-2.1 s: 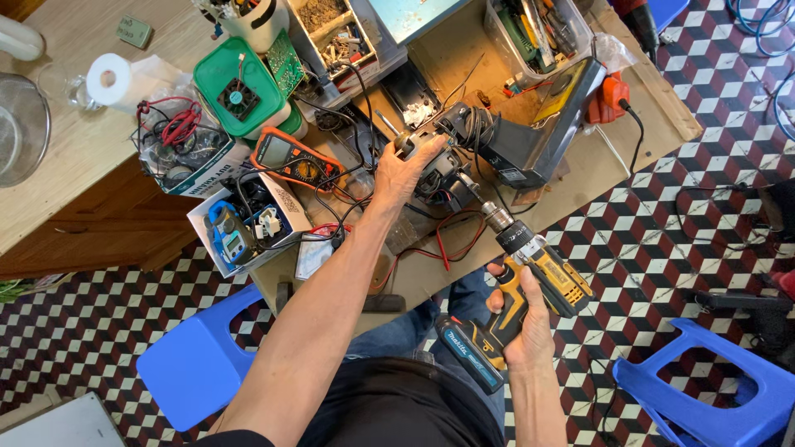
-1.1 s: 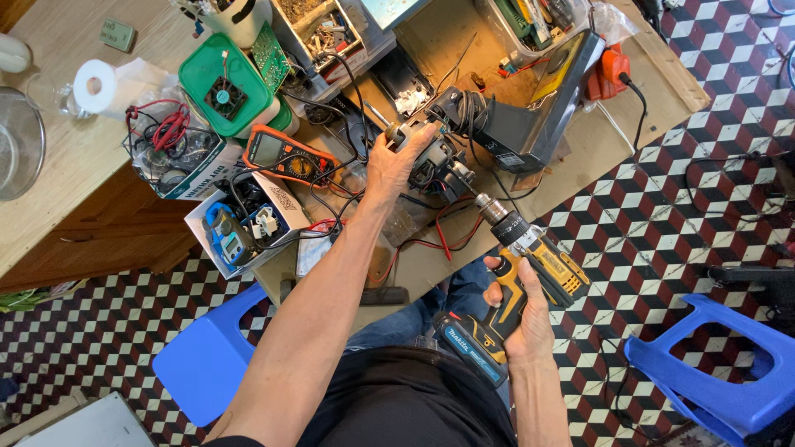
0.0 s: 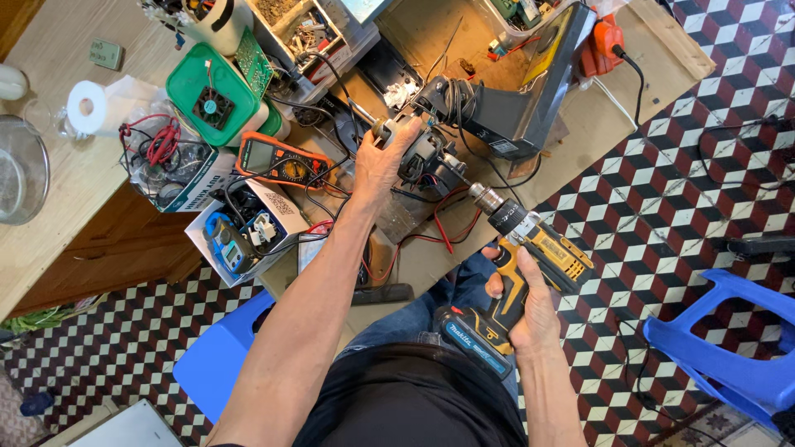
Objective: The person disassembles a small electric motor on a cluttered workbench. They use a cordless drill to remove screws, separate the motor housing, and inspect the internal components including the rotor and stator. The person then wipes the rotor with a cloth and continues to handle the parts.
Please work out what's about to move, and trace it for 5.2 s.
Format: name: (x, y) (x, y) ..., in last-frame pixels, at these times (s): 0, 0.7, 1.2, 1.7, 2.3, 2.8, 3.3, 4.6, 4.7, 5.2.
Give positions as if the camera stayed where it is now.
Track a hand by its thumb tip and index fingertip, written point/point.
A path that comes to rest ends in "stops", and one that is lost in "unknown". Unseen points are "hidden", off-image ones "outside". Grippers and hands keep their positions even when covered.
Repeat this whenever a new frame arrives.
yellow and black cordless drill: (524, 264) (528, 264) (533, 261) (537, 254) (534, 256) (535, 256) (529, 267) (530, 259) stops
small electric motor: (417, 150) (417, 154) (418, 152) (420, 143) (417, 137) (414, 135) (418, 154) (417, 140) stops
left hand: (415, 128)/(396, 127) (416, 131)/(394, 132) (416, 131)/(390, 133) (424, 176)/(421, 152) (435, 160)/(431, 160) (438, 149)/(436, 148) (458, 115)/(453, 111) (398, 158)/(410, 137) (398, 162)/(410, 143) (408, 159)/(413, 148)
right hand: (522, 252)/(511, 240) (529, 249)/(512, 240) (533, 245)/(514, 238) (537, 241)/(519, 234) (537, 240)/(518, 233) (540, 241)/(524, 232) (530, 254)/(514, 239) (534, 244)/(510, 236) stops

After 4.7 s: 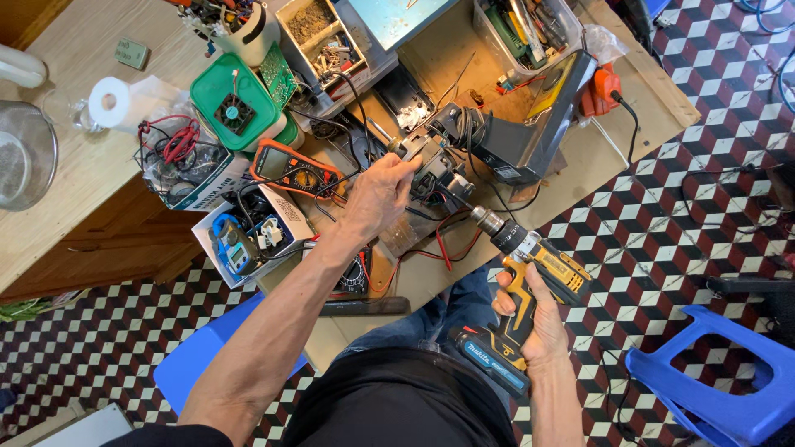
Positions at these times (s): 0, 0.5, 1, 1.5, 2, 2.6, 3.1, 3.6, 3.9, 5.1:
yellow and black cordless drill: (528, 283) (529, 284) (528, 284) (525, 282) (533, 279) (613, 292) (618, 290) (598, 301) (580, 302) (592, 316)
small electric motor: (430, 164) (429, 162) (428, 160) (422, 156) (419, 152) (422, 160) (422, 160) (422, 160) (422, 160) (451, 158)
black motor gearbox housing: (457, 189) (457, 189) (457, 189) (457, 189) (457, 189) (457, 189) (457, 189) (457, 189) (457, 189) (476, 167)
left hand: (409, 182)/(422, 165) (420, 180)/(425, 170) (435, 185)/(437, 184) (440, 189)/(441, 188) (446, 188)/(446, 184) (422, 98)/(422, 103) (396, 69)/(392, 89) (438, 213)/(428, 201) (446, 210)/(440, 192) (437, 188)/(458, 127)
right hand: (533, 269)/(510, 261) (534, 270)/(510, 262) (533, 272)/(510, 265) (534, 270)/(510, 263) (539, 265)/(516, 258) (611, 289)/(588, 272) (615, 282)/(590, 272) (596, 284)/(577, 273) (576, 286)/(559, 273) (588, 299)/(577, 285)

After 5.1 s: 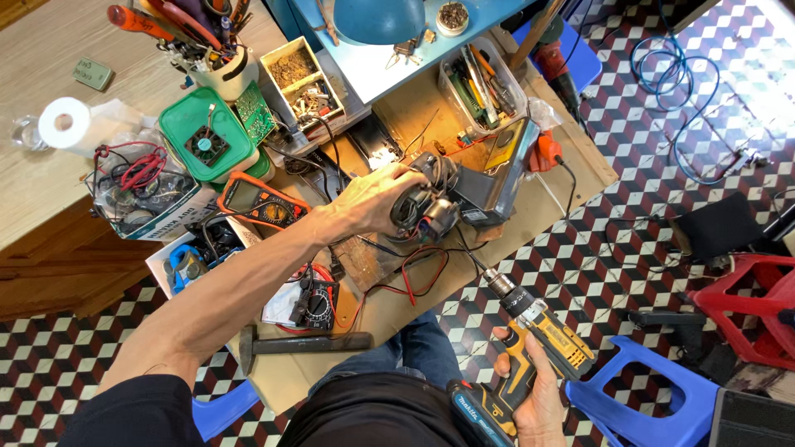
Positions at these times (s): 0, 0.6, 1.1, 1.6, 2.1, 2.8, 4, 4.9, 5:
yellow and black cordless drill: (534, 351) (531, 341) (541, 345) (535, 328) (545, 211) (504, 110) (467, 90) (446, 84) (436, 81)
small electric motor: (417, 209) (412, 190) (399, 209) (393, 214) (393, 191) (357, 186) stops
black motor gearbox housing: (439, 217) (436, 175) (409, 193) (405, 194) (402, 177) (367, 169) (362, 166) stops
left hand: (402, 233)/(424, 181) (420, 226)/(414, 164) (407, 238)/(396, 180) (405, 239)/(367, 171) (417, 201)/(364, 155) (378, 182)/(379, 196) (381, 193)/(375, 196) stops
right hand: (531, 336)/(521, 323) (523, 325)/(511, 310) (533, 329)/(521, 317) (514, 315)/(512, 299) (509, 228)/(506, 214) (493, 149)/(488, 143) (462, 134)/(449, 121) (444, 130)/(436, 119) (437, 125)/(433, 115)

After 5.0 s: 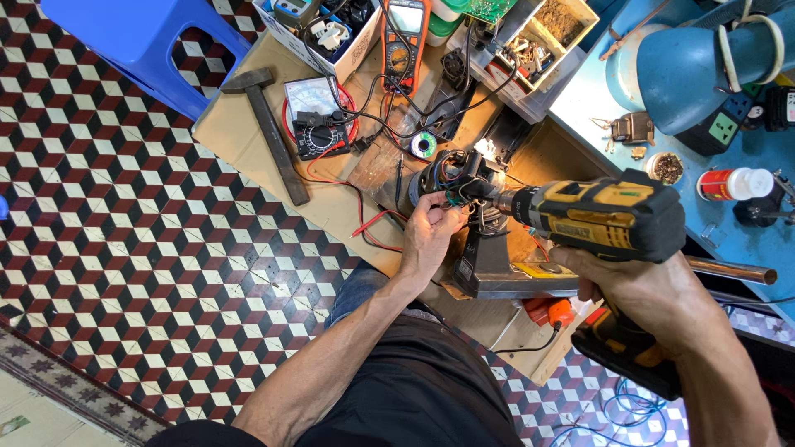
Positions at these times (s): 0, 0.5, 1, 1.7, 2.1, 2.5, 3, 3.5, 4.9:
yellow and black cordless drill: (601, 238) (599, 242) (549, 286) (583, 262) (584, 247) (583, 245) (586, 252) (586, 254) (534, 437)
small electric motor: (446, 181) (443, 182) (439, 180) (441, 179) (442, 181) (440, 180) (436, 180) (435, 177) (459, 200)
black motor gearbox housing: (479, 179) (475, 181) (479, 180) (480, 180) (480, 181) (480, 178) (478, 178) (478, 176) (475, 207)
left hand: (454, 208)/(451, 198) (454, 213)/(449, 202) (458, 213)/(452, 196) (462, 205)/(455, 195) (462, 207)/(457, 198) (464, 203)/(459, 193) (470, 211)/(463, 198) (471, 203)/(462, 195) (495, 166)/(491, 172)
right hand: (554, 254)/(561, 244) (550, 256)/(558, 244) (510, 297)/(529, 281) (535, 272)/(547, 254) (535, 259)/(541, 250) (528, 255)/(534, 245) (532, 263)/(543, 270) (532, 266)/(543, 265) (547, 427)/(544, 415)

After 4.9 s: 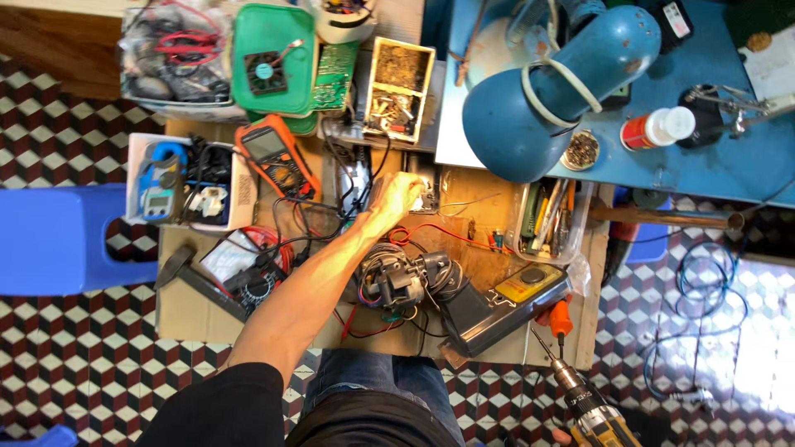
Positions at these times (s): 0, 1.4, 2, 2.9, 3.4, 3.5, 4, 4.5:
yellow and black cordless drill: (594, 416) (561, 305) (579, 337) stops
black motor gearbox housing: (402, 287) (402, 287) (392, 273) (448, 263) (441, 269) stops
left hand: (422, 184)/(423, 190) (310, 298)/(311, 275) (345, 275)/(346, 248) (374, 271)/(380, 263) (395, 310)/(395, 295) (402, 309)/(399, 291) (401, 298)/(401, 283) (415, 288)/(410, 281)
right hand: (599, 405)/(593, 390) (536, 309)/(541, 325) (413, 287)/(394, 236) (454, 277)/(453, 247) (451, 284)/(450, 255) (452, 285)/(448, 255) (453, 283)/(445, 262) (450, 281)/(443, 264)

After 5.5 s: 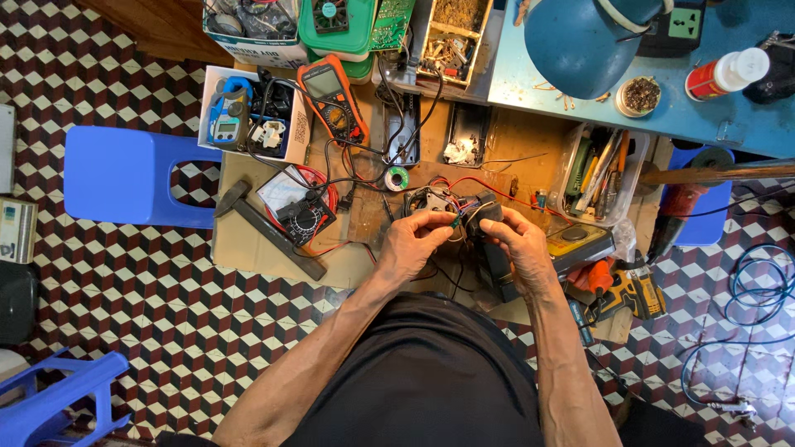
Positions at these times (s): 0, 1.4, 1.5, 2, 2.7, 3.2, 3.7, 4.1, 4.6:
yellow and black cordless drill: (624, 296) (624, 296) (624, 296) (624, 296) (624, 296) (624, 296) (624, 296) (612, 296) (679, 353)
black motor gearbox housing: (482, 215) (483, 214) (483, 214) (482, 214) (478, 209) (472, 206) (452, 185) (421, 192) (383, 211)
left hand: (448, 232)/(452, 217) (446, 226)/(453, 215) (447, 226)/(453, 216) (443, 221)/(441, 213) (417, 178)/(429, 153) (472, 216)/(471, 161) (461, 194)/(444, 160) (434, 206)/(410, 159) (366, 200)/(369, 201)
right hand: (486, 225)/(482, 210) (489, 228)/(485, 209) (489, 231)/(487, 207) (489, 240)/(492, 202) (483, 238)/(490, 194) (484, 235)/(481, 194) (625, 267)/(630, 258) (594, 287)/(597, 288) (641, 339)/(668, 335)

